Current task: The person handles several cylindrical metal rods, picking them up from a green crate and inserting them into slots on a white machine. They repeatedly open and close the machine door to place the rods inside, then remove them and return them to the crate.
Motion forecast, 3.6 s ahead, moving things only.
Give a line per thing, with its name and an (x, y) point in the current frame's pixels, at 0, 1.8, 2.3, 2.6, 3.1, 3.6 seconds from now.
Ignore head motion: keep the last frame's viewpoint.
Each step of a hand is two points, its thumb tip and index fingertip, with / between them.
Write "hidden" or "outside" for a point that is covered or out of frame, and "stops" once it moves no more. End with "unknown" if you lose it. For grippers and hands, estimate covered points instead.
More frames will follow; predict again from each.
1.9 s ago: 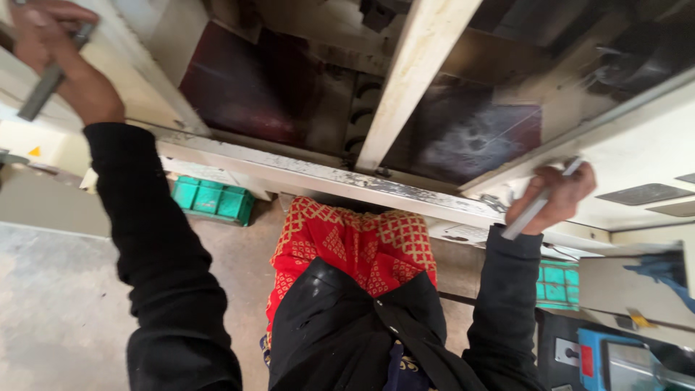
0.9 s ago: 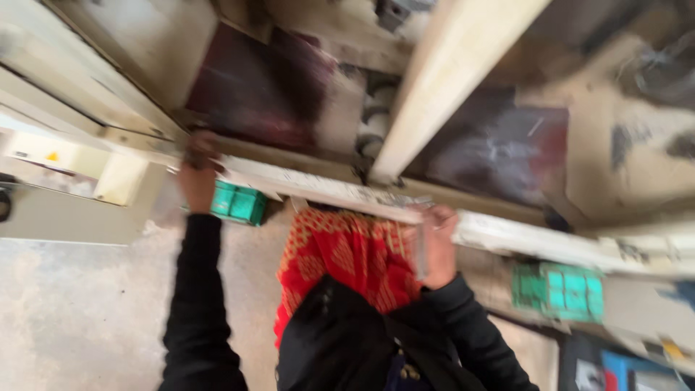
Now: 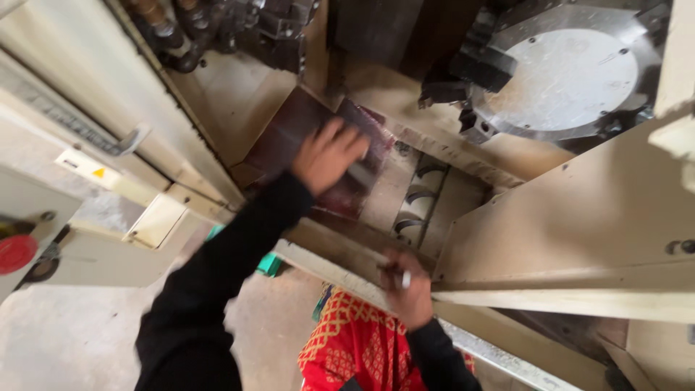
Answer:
plain steel rod: (356, 171) (286, 222) (284, 216) (281, 214) (323, 224) (574, 374)
plain steel rod: (405, 280) hidden hidden hidden (309, 32) hidden
machined shiny steel rod: hidden (280, 203) (280, 199) (277, 198) (283, 216) (508, 344)
left hand: (354, 152)/(364, 137) (284, 211)/(286, 196) (283, 210)/(286, 193) (280, 206)/(283, 194) (305, 202)/(306, 198) (518, 356)/(520, 330)

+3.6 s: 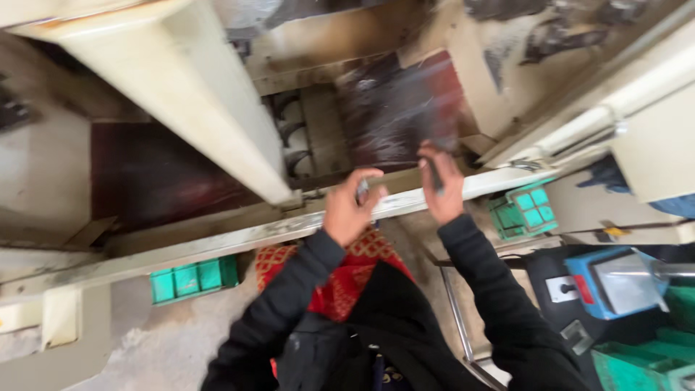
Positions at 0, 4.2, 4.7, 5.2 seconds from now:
plain steel rod: (433, 174) hidden outside outside
left hand: (380, 193)/(373, 174) (360, 204)/(359, 187) (361, 201)/(360, 188) (362, 199)/(360, 187)

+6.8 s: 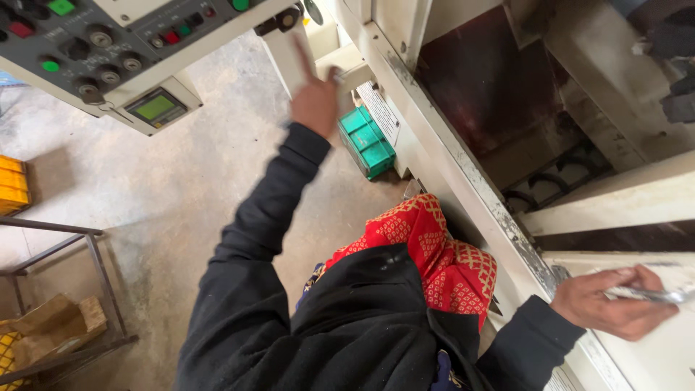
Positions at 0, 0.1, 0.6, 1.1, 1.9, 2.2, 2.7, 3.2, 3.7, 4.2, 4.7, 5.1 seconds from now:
white sliding machine door: (396, 22) (396, 22) (396, 22) (434, 30) (528, 51) (565, 86) (560, 176) stops
white sliding machine door: (646, 326) (643, 311) (673, 304) outside outside outside (687, 309) stops
machined shiny steel rod: (336, 76) (248, 104) (347, 23) (402, 66) (522, 157) (561, 203) (423, 231) (429, 238) (436, 247) (456, 258) stops
machined shiny steel rod: hidden hidden (355, 19) (413, 63) (539, 157) (581, 207) (420, 258) (464, 265) (482, 278) (479, 294) (474, 289) (475, 283)
left hand: (329, 85)/(330, 71) (290, 60)/(289, 48) (361, 14)/(353, 3) unknown
right hand: (637, 277)/outside (616, 252)/(666, 259) (585, 236)/(611, 240) (573, 235)/(591, 241) (541, 243)/(562, 243) (542, 252)/(571, 248) (427, 256)/(426, 247) (461, 274)/(469, 278) (477, 294)/(490, 275) (482, 316)/(487, 291) (483, 315)/(476, 294) (476, 304)/(476, 287)

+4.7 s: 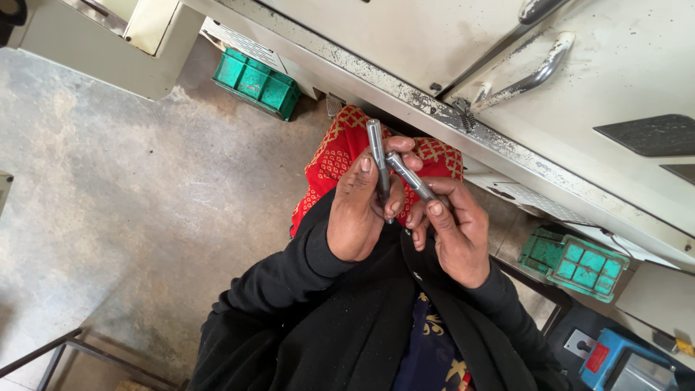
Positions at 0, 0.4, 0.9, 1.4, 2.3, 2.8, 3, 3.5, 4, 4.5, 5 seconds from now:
machined shiny steel rod: (380, 169) (379, 167) (386, 189) (364, 178) (346, 200) (357, 213) (364, 205) (362, 210) (350, 202) (345, 199) (347, 197)
machined shiny steel rod: (416, 182) (413, 177) (400, 181) (406, 194) (421, 232) outside outside outside outside outside outside
left hand: (365, 158)/(404, 145) (364, 158)/(398, 138) (389, 168)/(420, 153) (337, 150)/(397, 137) (342, 180)/(366, 162) (363, 195)/(378, 192) (369, 186)/(383, 185) (368, 194)/(379, 192) (353, 186)/(367, 183) (349, 183)/(362, 180) (350, 182)/(364, 179)
right hand: (435, 203)/(421, 184) (423, 197)/(417, 179) (400, 196)/(404, 186) (425, 210)/(421, 193) (438, 237)/(443, 238) (581, 367)/(595, 373) outside (600, 390)/outside (593, 388)/outside (603, 389)/outside (611, 389)/outside

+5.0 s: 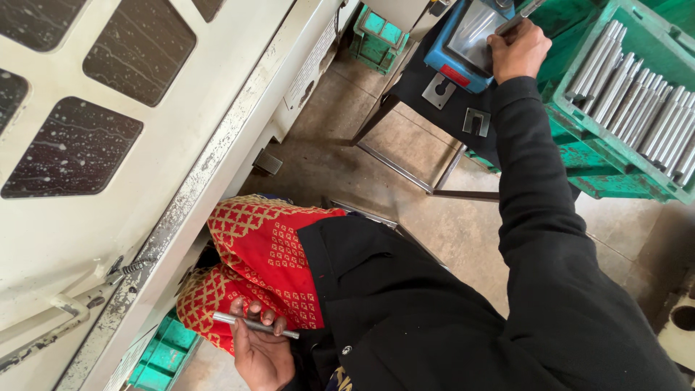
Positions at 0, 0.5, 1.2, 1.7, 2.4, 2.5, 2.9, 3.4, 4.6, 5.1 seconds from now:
machined shiny steel rod: (255, 325) (256, 324) (267, 310) (308, 272) (511, 29) (509, 32) (511, 35) (513, 29) (513, 23) (501, 28)
machined shiny steel rod: (520, 16) (520, 13) (412, 100) (309, 262) (297, 280) (294, 281) stops
left hand: (236, 324)/(238, 302) (236, 321)/(238, 301) (248, 305)/(253, 284) (288, 253)/(302, 239) (268, 267)/(278, 255) (266, 268)/(275, 257) (261, 272)/(270, 261) (261, 273)/(270, 263) (263, 275)/(272, 265) (268, 273)/(274, 262)
right hand: (492, 39)/(507, 33) (490, 37)/(505, 29) (402, 102)/(400, 109) (318, 266)/(318, 258) (495, 41)/(499, 36) (494, 43)/(500, 39) (484, 53)/(496, 44) (486, 50)/(497, 47) (494, 32)/(503, 29) (480, 40)/(484, 38)

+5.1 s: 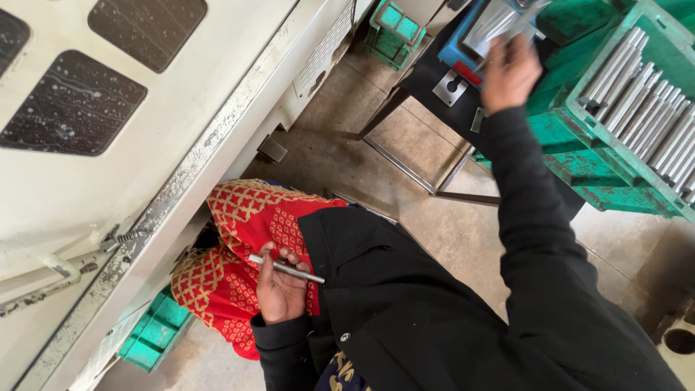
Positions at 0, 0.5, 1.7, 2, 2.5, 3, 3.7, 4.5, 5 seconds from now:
machined shiny steel rod: (519, 26) (438, 87) (285, 244) (291, 208) (271, 244) (283, 253) (278, 254) (275, 270) (278, 266)
machined shiny steel rod: (287, 269) (288, 270) (285, 265) (298, 222) (270, 257) (287, 281) (280, 285) (275, 288) (286, 279)
metal keyhole gauge plate: (451, 88) (453, 84) (277, 263) (260, 277) (266, 279) (282, 281) (281, 282) (281, 281) (283, 276)
left hand: (264, 256)/(271, 246) (268, 259)/(272, 249) (265, 269)/(263, 236) (258, 272)/(256, 256) (261, 282)/(251, 275) (255, 274)/(271, 266) (255, 278)/(271, 267) (255, 278)/(270, 265) (260, 273)/(275, 262)
right hand: (497, 38)/(501, 36) (431, 102)/(435, 101) (291, 255)/(285, 248) (294, 227)/(293, 228) (283, 259)/(275, 252) (294, 275)/(290, 269) (286, 280)/(288, 275) (285, 286)/(285, 275) (287, 294)/(282, 275)

